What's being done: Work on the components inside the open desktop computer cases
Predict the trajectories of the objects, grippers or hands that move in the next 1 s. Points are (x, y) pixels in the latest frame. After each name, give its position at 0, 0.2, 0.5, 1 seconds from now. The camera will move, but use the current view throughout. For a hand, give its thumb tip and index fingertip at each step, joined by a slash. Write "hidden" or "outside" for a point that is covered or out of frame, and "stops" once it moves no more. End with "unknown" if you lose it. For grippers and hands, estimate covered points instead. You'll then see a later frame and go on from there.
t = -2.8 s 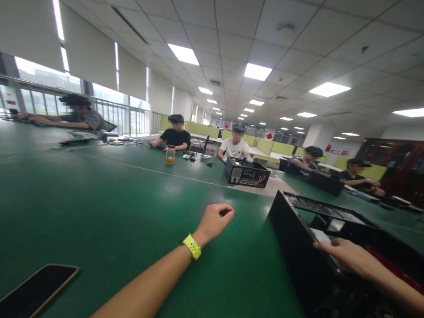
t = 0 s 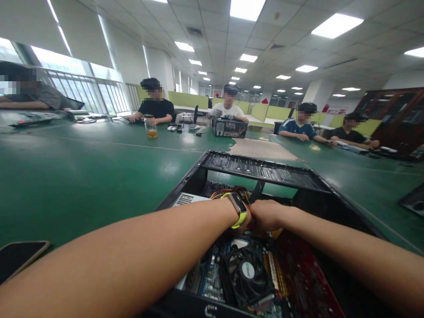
left hand: (234, 238)/(236, 231) (236, 234)/(239, 225) (235, 222)/(241, 214) (236, 220)/(240, 212)

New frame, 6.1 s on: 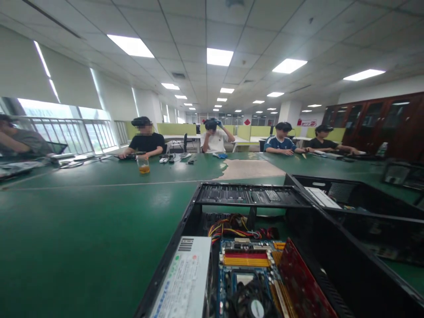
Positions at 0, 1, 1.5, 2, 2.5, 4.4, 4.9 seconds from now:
black computer case with teal fan: (361, 215) (313, 233) (277, 248) (271, 252) stops

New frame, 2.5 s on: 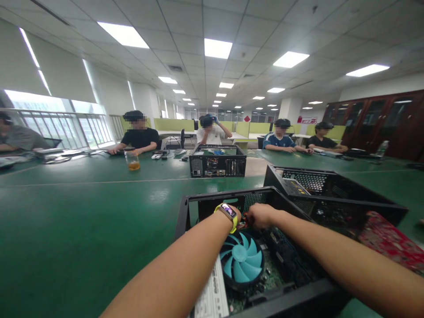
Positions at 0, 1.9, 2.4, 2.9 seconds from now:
left hand: (231, 233)/(235, 226) (229, 239)/(235, 233) (229, 248)/(235, 242) (238, 262)/(236, 260)
right hand: (257, 227)/(252, 226) (250, 234)/(253, 228) (255, 242)/(256, 236) (255, 276)/(257, 258)

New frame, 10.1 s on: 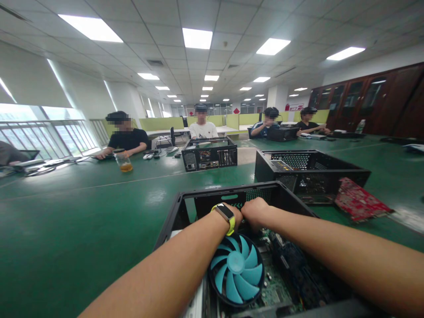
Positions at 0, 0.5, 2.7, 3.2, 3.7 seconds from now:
black computer case with teal fan: (256, 256) (256, 256) hidden (200, 158) (200, 158)
black computer case with perforated panel and red card: (310, 176) (310, 176) (310, 176) (310, 176) (301, 179)

